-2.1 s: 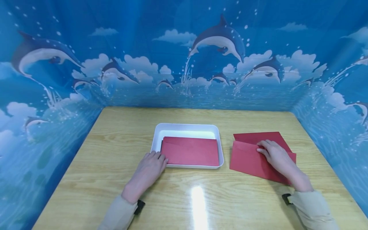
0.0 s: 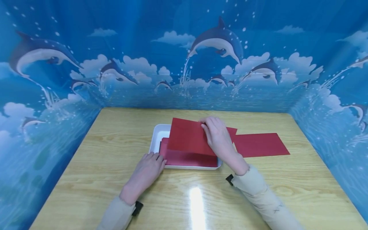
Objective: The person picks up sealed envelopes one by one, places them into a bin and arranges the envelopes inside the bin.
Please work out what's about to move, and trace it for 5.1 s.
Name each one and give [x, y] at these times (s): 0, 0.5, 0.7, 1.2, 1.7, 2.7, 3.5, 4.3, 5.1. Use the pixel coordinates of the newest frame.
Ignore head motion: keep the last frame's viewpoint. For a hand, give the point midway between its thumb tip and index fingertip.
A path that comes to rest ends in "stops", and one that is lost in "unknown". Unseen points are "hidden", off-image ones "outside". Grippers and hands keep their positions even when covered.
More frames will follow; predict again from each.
red envelope: [201, 139] [189, 150] [188, 151] [188, 152] stops
red envelope: [260, 144] [260, 144] [260, 144] [260, 144] [260, 144] [259, 145] [258, 150] [263, 146] [233, 138]
right hand: [200, 124] [191, 137] [190, 139] [195, 144] [227, 133] [253, 140] [254, 140] [251, 132] [223, 123]

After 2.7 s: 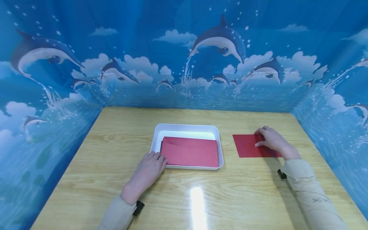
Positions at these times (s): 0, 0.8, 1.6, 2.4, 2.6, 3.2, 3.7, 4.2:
red envelope: [261, 146] [259, 150] [265, 146] [234, 138] [221, 138] [192, 146] [190, 151] [190, 153]
right hand: [255, 141] [256, 140] [253, 132] [225, 123] [213, 122] [191, 131] [189, 140] [190, 144]

